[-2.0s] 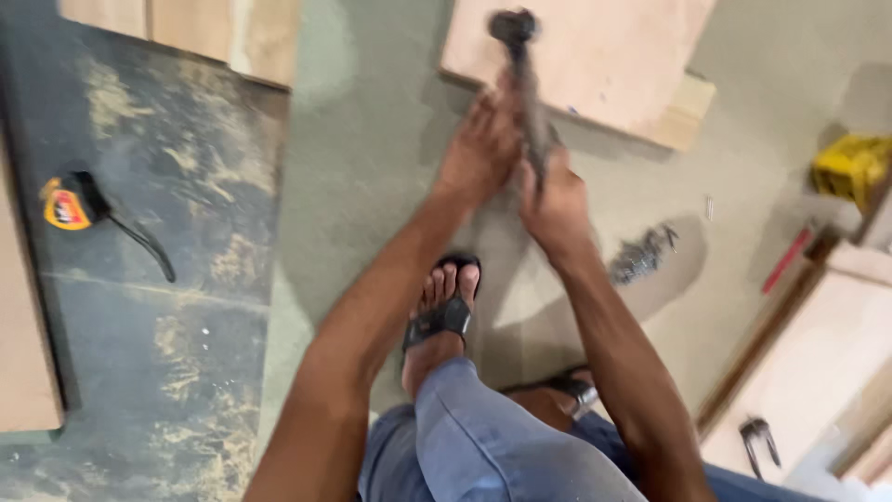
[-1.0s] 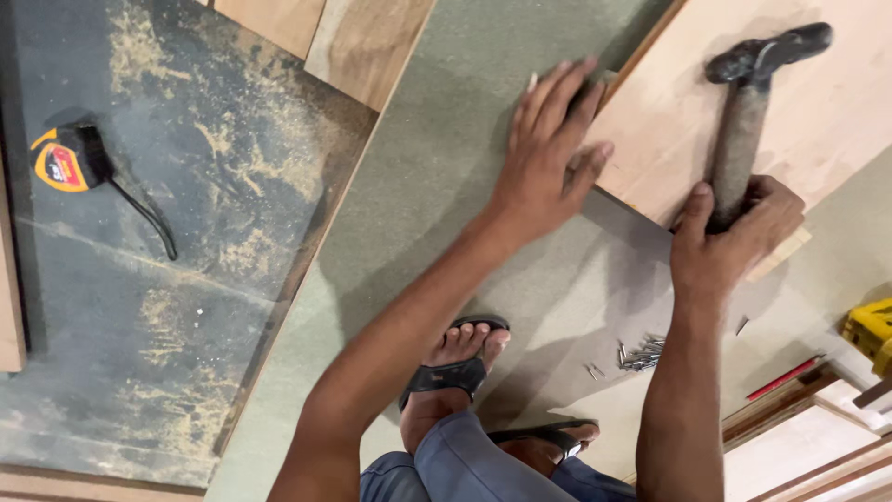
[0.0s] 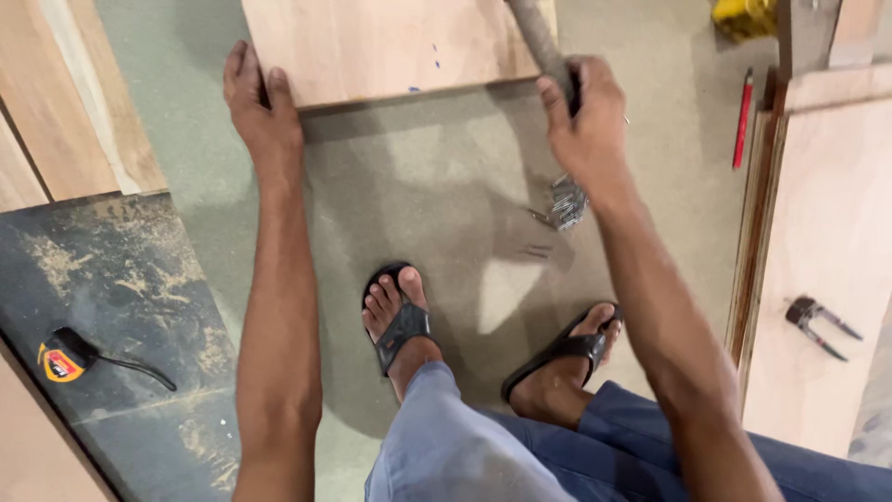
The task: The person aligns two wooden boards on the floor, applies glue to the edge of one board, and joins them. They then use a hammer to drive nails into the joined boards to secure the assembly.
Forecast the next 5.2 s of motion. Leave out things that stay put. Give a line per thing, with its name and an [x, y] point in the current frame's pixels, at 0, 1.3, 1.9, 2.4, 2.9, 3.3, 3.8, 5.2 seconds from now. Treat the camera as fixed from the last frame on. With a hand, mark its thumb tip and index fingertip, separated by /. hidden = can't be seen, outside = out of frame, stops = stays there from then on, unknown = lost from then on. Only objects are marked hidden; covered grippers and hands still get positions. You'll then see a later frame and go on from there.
ball-peen hammer: [541, 42] [696, 136] [674, 146] [614, 116] [593, 103] [605, 62] [618, 79] [613, 63]
wide plywood board: [397, 42] outside stops
steel nail: [626, 120] [626, 120] [569, 58] outside outside [506, 20] [504, 22] hidden
left hand: [275, 75]/[255, 46] [559, 107]/[565, 102] [560, 74]/[576, 61] [499, 4]/outside [502, 9]/[505, 0] [501, 26]/[500, 15] [495, 32]/[495, 22] [454, 99]/[468, 55]
right hand: [540, 82]/[562, 71] [705, 137]/[671, 146] [674, 163]/[640, 167] [617, 134]/[590, 152] [588, 133]/[577, 131] [593, 132]/[613, 104] [589, 147]/[611, 122] [580, 120]/[594, 108]

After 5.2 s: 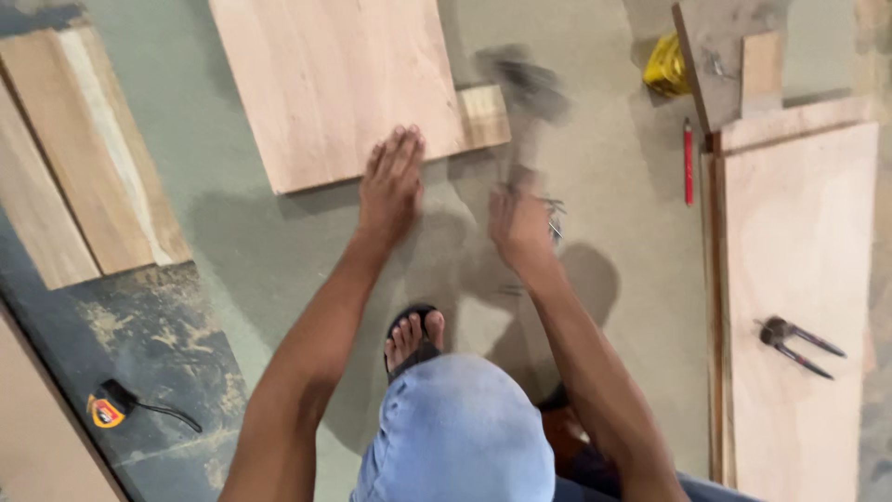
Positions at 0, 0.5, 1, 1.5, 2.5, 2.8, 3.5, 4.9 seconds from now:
ball-peen hammer: [523, 139] [486, 145] [562, 124] [554, 166] [604, 161] [629, 167] [412, 117] [345, 141]
steel nail: hidden hidden hidden hidden hidden hidden [322, 189] [284, 136]
left hand: [410, 176]/[417, 141] [407, 174]/[417, 140] [407, 172]/[417, 136] [406, 171]/[415, 133] [505, 206]/[524, 189] [539, 206]/[543, 194] [322, 197]/[314, 193] [280, 141]/[271, 135]
right hand: [503, 186]/[516, 175] [492, 188]/[509, 178] [515, 184]/[521, 181] [495, 188]/[506, 179] [578, 174]/[582, 178] [602, 179]/[601, 189] [409, 158]/[417, 165] [363, 179]/[374, 164]

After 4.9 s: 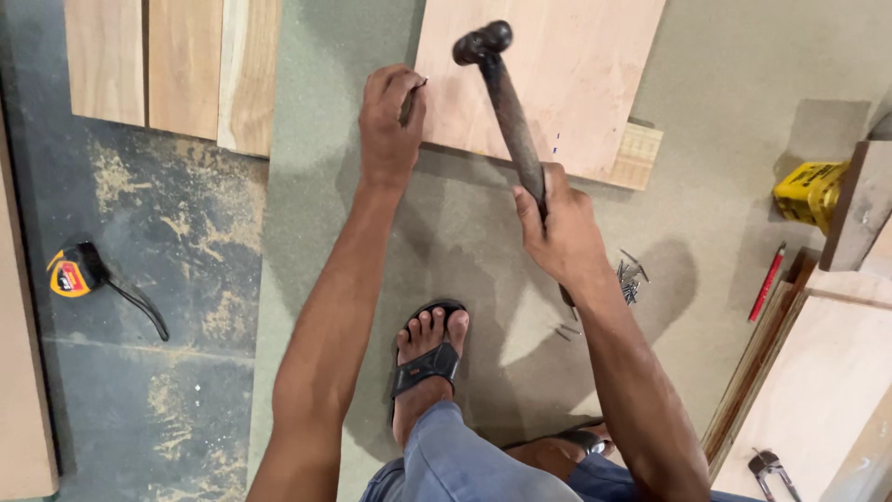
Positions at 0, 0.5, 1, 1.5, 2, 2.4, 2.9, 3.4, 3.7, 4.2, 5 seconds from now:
ball-peen hammer: [519, 139] [506, 118] [521, 126] [500, 135] [490, 188] [484, 174] [494, 151] [639, 236] [517, 140] [515, 173] [497, 164]
left hand: [422, 90]/[419, 81] [420, 89]/[419, 81] [420, 87]/[418, 80] [415, 109]/[417, 92] [446, 194]/[458, 152] [432, 191]/[455, 149] [435, 191]/[457, 148] [434, 188]/[454, 147] stops
right hand: [519, 188]/[535, 177] [512, 182]/[527, 172] [504, 197]/[532, 171] [499, 180]/[512, 172] [504, 215]/[519, 193] [501, 206]/[515, 194] [506, 210]/[522, 196] [515, 221]/[525, 208] [498, 209]/[518, 193] [490, 213]/[512, 194] [495, 197]/[506, 184]

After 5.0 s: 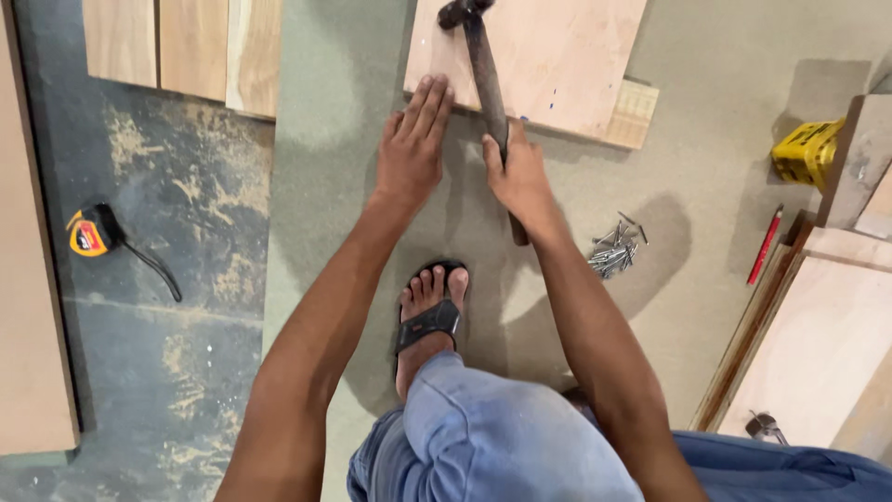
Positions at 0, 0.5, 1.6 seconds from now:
ball-peen hammer: [491, 105] [506, 111] [673, 217]
left hand: [424, 134]/[447, 90] [381, 85]/[414, 28] [585, 139]/[585, 114]
right hand: [489, 138]/[500, 127] [503, 143]/[502, 159] [678, 211]/[655, 222]

